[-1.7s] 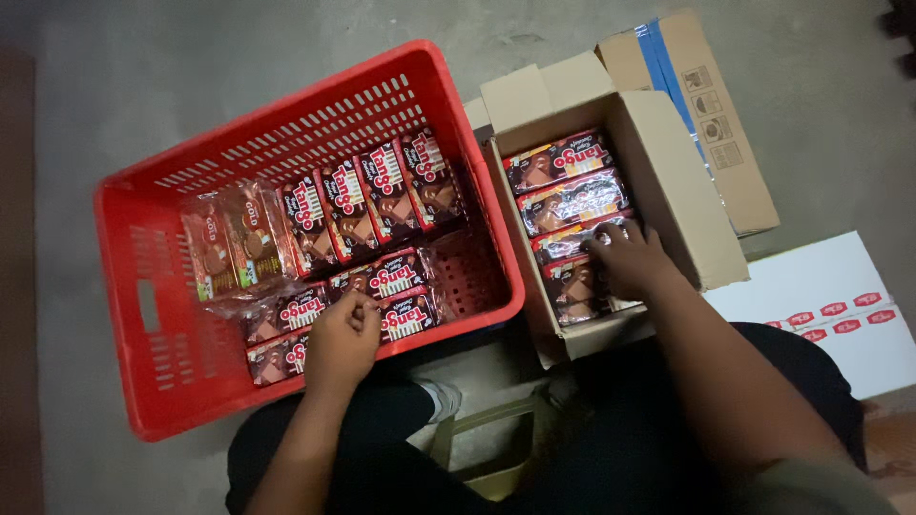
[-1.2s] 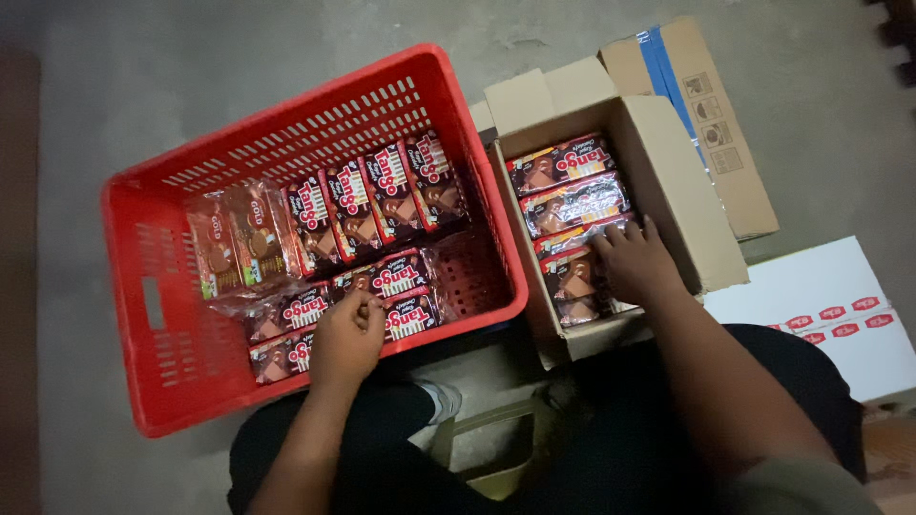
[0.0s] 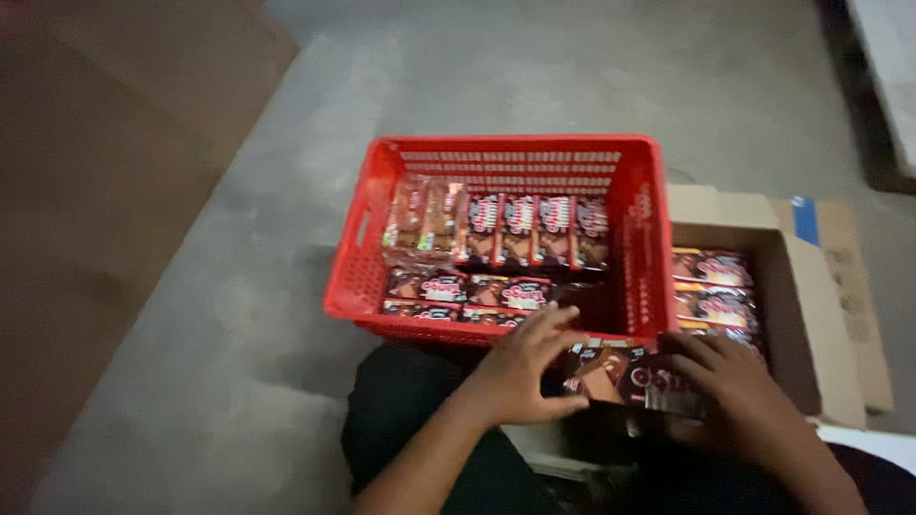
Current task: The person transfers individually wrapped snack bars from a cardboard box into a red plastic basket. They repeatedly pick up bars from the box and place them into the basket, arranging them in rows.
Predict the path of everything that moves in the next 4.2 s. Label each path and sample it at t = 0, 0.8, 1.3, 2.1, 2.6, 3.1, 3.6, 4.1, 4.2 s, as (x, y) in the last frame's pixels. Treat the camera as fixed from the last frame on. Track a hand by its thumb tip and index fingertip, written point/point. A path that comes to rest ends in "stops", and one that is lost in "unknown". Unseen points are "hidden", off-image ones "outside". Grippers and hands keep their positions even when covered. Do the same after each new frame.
dark Tango chocolate wafer pack: (633, 376) (526, 243) (505, 211) (490, 218) (489, 215) (483, 215) stops
left hand: (583, 405)/(590, 338) (507, 292)/(487, 260) (517, 216)/(491, 209) (514, 249)/(502, 210) (518, 253)/(495, 205) (505, 233)/(497, 209) (539, 293)/(538, 288) (552, 302)/(554, 303) (554, 302)/(556, 302)
right hand: (671, 433)/(658, 362) (634, 291)/(670, 248) (638, 294)/(661, 244) (651, 308)/(674, 250) (653, 307)/(675, 249) (640, 295)/(664, 246) (651, 280)/(669, 248) (699, 321)/(686, 310) (708, 329)/(703, 316)

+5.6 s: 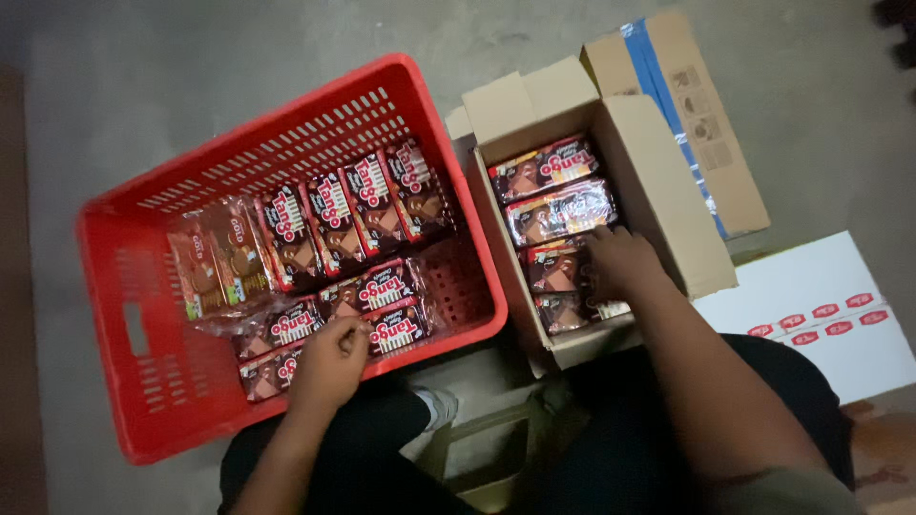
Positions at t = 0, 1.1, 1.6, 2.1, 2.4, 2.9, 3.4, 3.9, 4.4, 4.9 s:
dark Tango chocolate wafer pack: (571, 263) (431, 411) (335, 315) (319, 219) (343, 208) (351, 205) (344, 205) (322, 213) (330, 220) (330, 220)
left hand: (362, 332)/(372, 333) (391, 481)/(362, 417) (323, 406)/(289, 360) (329, 243)/(302, 244) (358, 230)/(315, 223) (361, 232)/(326, 228) (328, 228)/(301, 212) (294, 235)/(304, 253) (368, 366)/(377, 352) (377, 350)/(385, 344)
right hand: (593, 283)/(591, 248) (459, 451)/(419, 401) (444, 304)/(443, 247) (418, 294)/(432, 229) (431, 278)/(453, 202) (431, 277)/(446, 206) (438, 275)/(455, 204) (441, 282)/(448, 209) (472, 266)/(483, 228) (549, 247)/(543, 231)

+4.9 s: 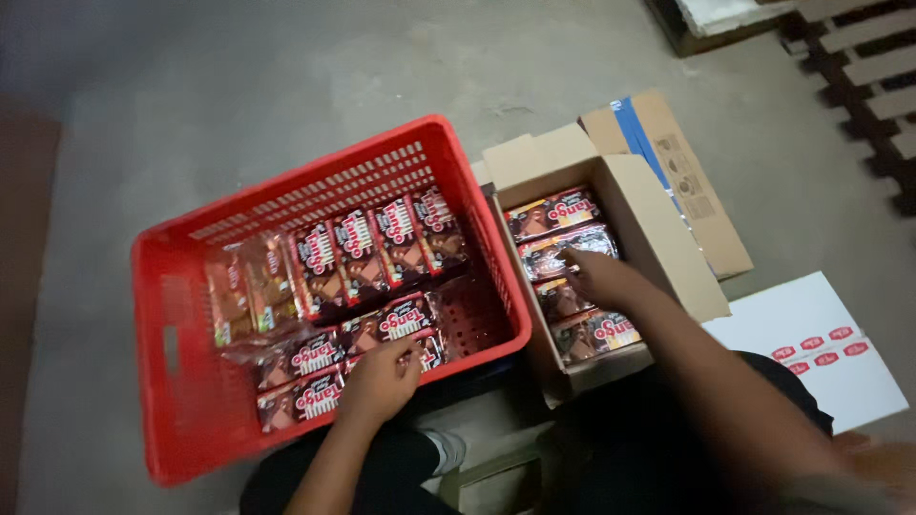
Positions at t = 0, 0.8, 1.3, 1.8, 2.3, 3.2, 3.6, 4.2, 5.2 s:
dark Tango chocolate wafer pack: (567, 253) (562, 255) (568, 256) (575, 288) (492, 367) (378, 246) (410, 233) (409, 236) (393, 234)
left hand: (417, 360)/(423, 356) (417, 351)/(418, 357) (425, 350)/(420, 357) (427, 372)/(421, 360) (455, 438)/(433, 366) (382, 270)/(332, 252) (424, 246)/(382, 237) (425, 271)/(397, 234) (391, 268)/(374, 246)
right hand: (567, 273)/(560, 260) (597, 273)/(590, 238) (620, 255)/(604, 232) (613, 336)/(624, 260) (516, 407)/(485, 327) (471, 273)/(497, 256) (478, 270)/(507, 261) (484, 272)/(515, 259) (495, 274)/(510, 262)

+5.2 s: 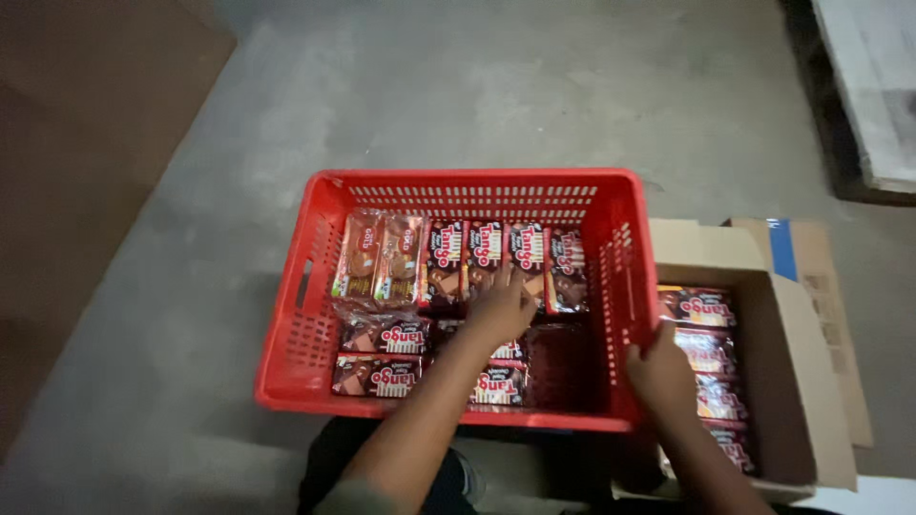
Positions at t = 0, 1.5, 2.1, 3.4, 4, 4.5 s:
dark Tango chocolate wafer pack: (691, 306) (679, 302) (680, 310) (601, 510) (537, 384) (565, 269)
left hand: (535, 299)/(520, 270) (532, 399)/(544, 404) (537, 392)/(543, 402) outside/(571, 443) (515, 438)/(501, 379) (589, 287)/(546, 277)
right hand: (636, 349)/(652, 343) (693, 325)/(699, 287) (689, 345)/(702, 315) outside/(616, 449) (657, 399)/(679, 362) (658, 383)/(663, 362)

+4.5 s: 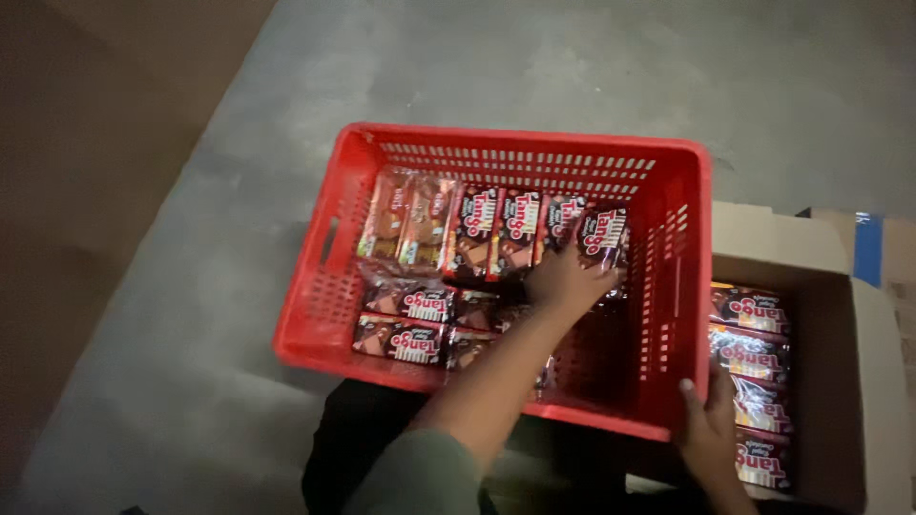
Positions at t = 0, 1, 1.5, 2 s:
dark Tango chocolate wafer pack: (598, 249) (617, 246) (618, 240) (607, 277)
left hand: (624, 272)/(577, 256) (620, 283)/(607, 242) (623, 262)/(608, 226) (524, 388)/(520, 377)
right hand: (689, 383)/(698, 361) (690, 386)/(691, 364) (687, 387)/(692, 364) (694, 394)/(721, 377)

